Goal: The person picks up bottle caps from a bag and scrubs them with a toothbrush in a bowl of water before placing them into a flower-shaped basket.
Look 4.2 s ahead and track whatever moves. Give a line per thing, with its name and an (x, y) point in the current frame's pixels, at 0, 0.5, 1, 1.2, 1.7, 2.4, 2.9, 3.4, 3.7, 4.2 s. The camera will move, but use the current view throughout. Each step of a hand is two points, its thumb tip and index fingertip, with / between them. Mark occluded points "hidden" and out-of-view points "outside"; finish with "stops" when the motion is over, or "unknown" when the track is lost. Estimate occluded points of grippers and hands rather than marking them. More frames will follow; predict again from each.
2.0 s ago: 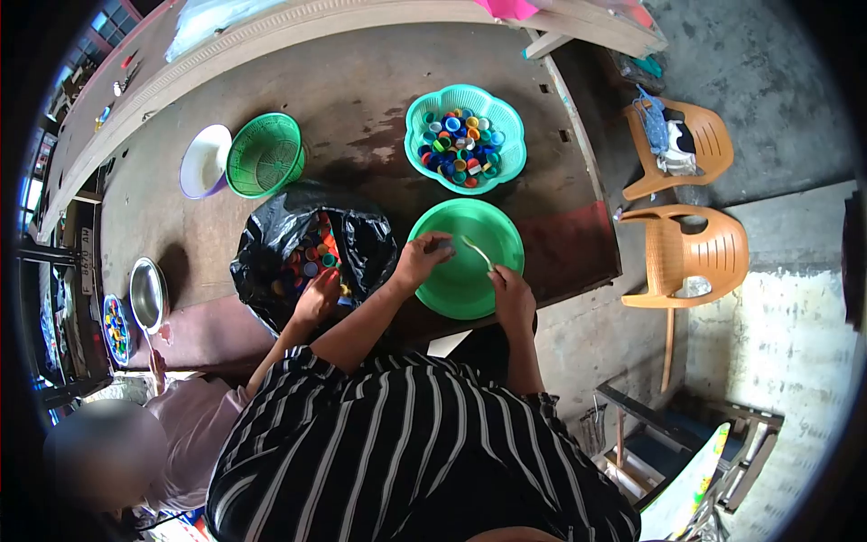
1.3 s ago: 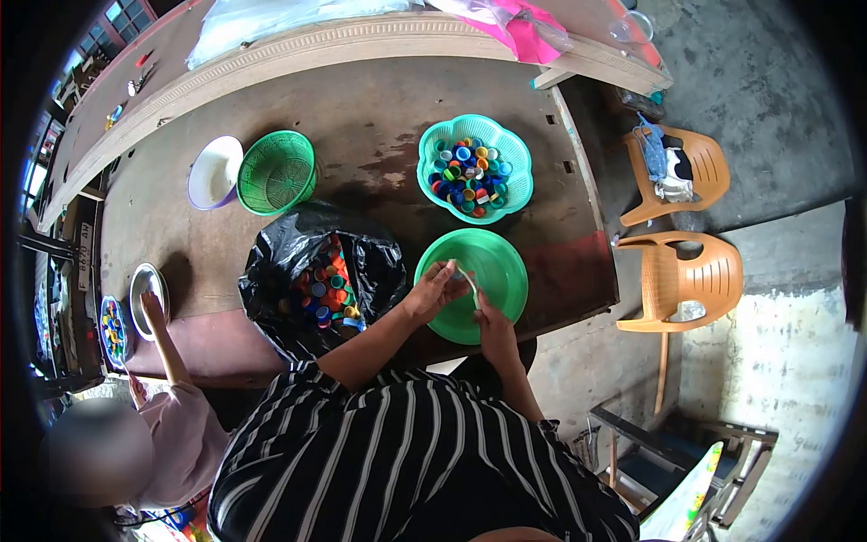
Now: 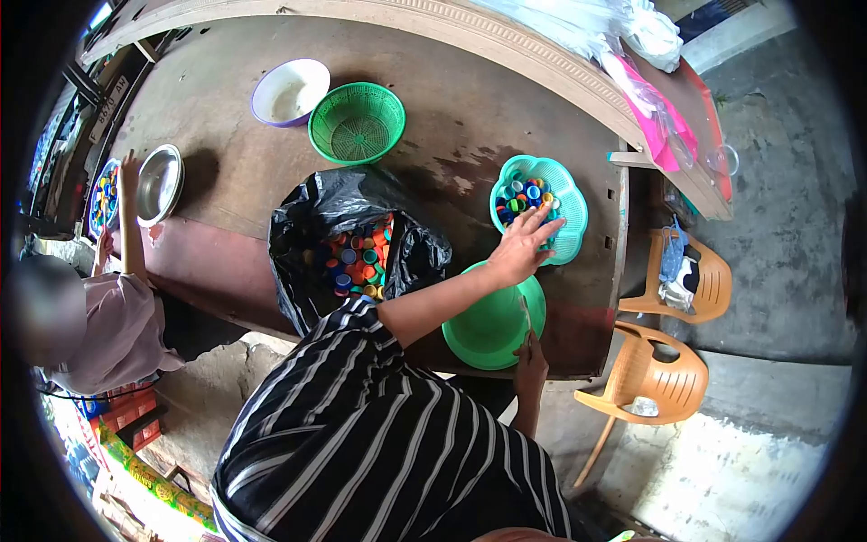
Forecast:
white toothbrush: (527, 318) (511, 311) (507, 322) (505, 322) (502, 319) (481, 323) (493, 312) (494, 331) (499, 329) (502, 317)
dark blue bottle cap: hidden hidden hidden hidden hidden hidden (447, 256) (479, 303) stops
left hand: (548, 244)/(558, 219) (345, 228)/(346, 216) (345, 185)/(340, 147) (337, 180)/(336, 151) (361, 230)/(355, 215) (360, 236)/(350, 217) (448, 267)/(452, 234) (483, 318)/(489, 295) (487, 320)/(491, 296) (491, 309)/(484, 302)
right hand: (526, 343)/(532, 328) (513, 337)/(518, 322) (507, 345)/(512, 330) (505, 346)/(511, 332) (502, 343)/(509, 329) (488, 335)/(491, 324) (500, 324)/(500, 326) (503, 343)/(502, 351) (505, 340)/(502, 347) (508, 320)/(511, 325)

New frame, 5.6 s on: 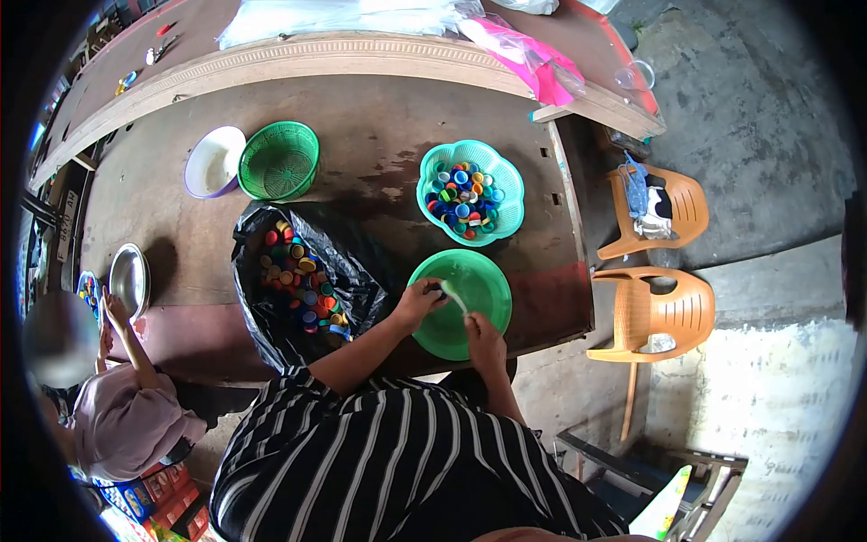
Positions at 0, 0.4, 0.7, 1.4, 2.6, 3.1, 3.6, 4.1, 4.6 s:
white toothbrush: (461, 304) (478, 307) (476, 303) (460, 306) (464, 315) (460, 314) (484, 310) (470, 316) (455, 315)
dark blue bottle cap: (436, 289) (444, 294) (444, 294) (440, 294) (439, 291) (446, 297) (481, 216) hidden hidden
left hand: (439, 290)/(442, 280) (450, 300)/(447, 284) (449, 299)/(446, 281) (442, 290)/(446, 282) (435, 279)/(443, 280) (438, 279)/(447, 285) (484, 227)/(481, 203) (381, 249)/(380, 238) (315, 265)/(310, 253)
right hand: (470, 317)/(470, 313) (483, 317)/(485, 316) (481, 316)/(484, 314) (468, 319)/(470, 317) (467, 326)/(467, 325) (466, 329)/(469, 324) (486, 329)/(487, 325) (475, 334)/(479, 330) (465, 332)/(467, 325)

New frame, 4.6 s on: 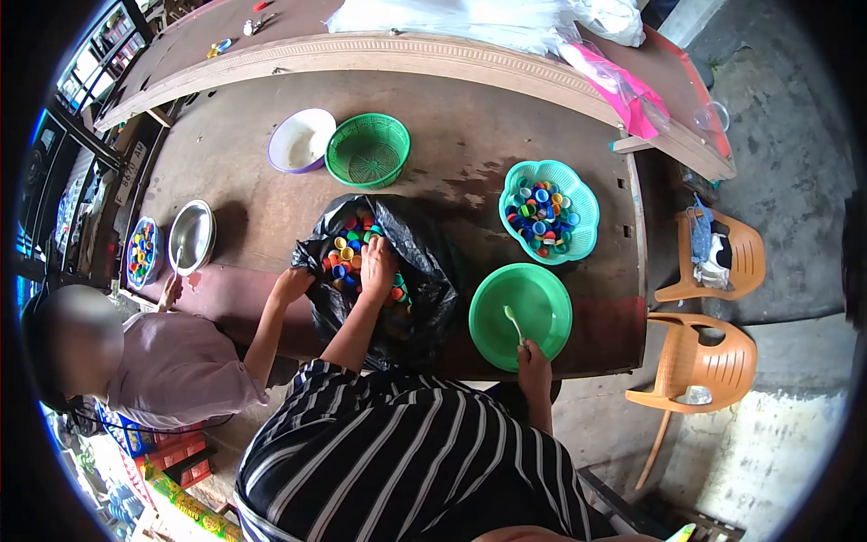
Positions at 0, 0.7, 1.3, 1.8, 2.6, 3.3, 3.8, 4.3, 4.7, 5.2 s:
white toothbrush: (516, 327) (514, 329) (513, 331) (519, 330) (524, 342) (517, 343) (510, 331) (531, 319) (522, 320) (524, 310)
dark blue bottle cap: hidden (383, 257) (388, 266) (423, 265) (504, 324) (501, 327) (497, 319) (498, 316) (495, 309) (498, 304)
left hand: (389, 255)/(386, 243) (393, 256)/(382, 239) (397, 268)/(387, 256) (431, 271)/(427, 254) (507, 331)/(508, 304) (505, 334)/(506, 308) (499, 330)/(501, 301) (503, 322)/(498, 292) (506, 317)/(498, 290) (503, 309)/(497, 286)
right hand: (522, 345)/(525, 339) (519, 345)/(525, 340) (519, 350)/(525, 342) (525, 340)/(531, 327) (529, 360)/(532, 354) (519, 364)/(523, 340) (518, 348)/(517, 329) (541, 326)/(539, 317) (533, 326)/(529, 317) (537, 315)/(534, 304)

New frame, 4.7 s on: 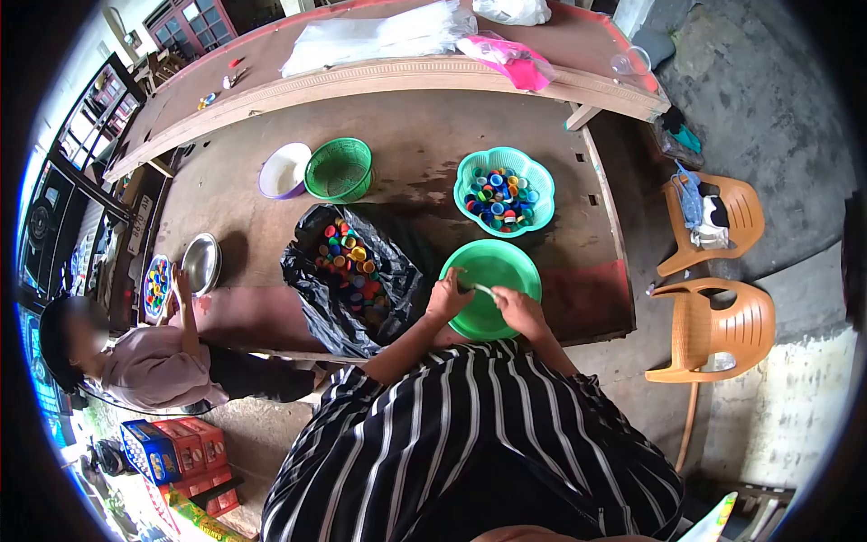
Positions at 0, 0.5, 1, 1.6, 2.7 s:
white toothbrush: (488, 291) (493, 285) (490, 287) (494, 293) (527, 273)
dark blue bottle cap: (462, 286) (464, 280) (469, 283) (472, 290) (502, 211)
left hand: (473, 291)/(462, 268) (469, 284)/(460, 264) (462, 276)/(471, 278) (463, 284)/(472, 284) (506, 220)/(502, 198)
right hand: (499, 295)/(495, 288) (506, 287)/(502, 279) (504, 302)/(499, 284) (513, 305)/(504, 288) (541, 286)/(537, 276)

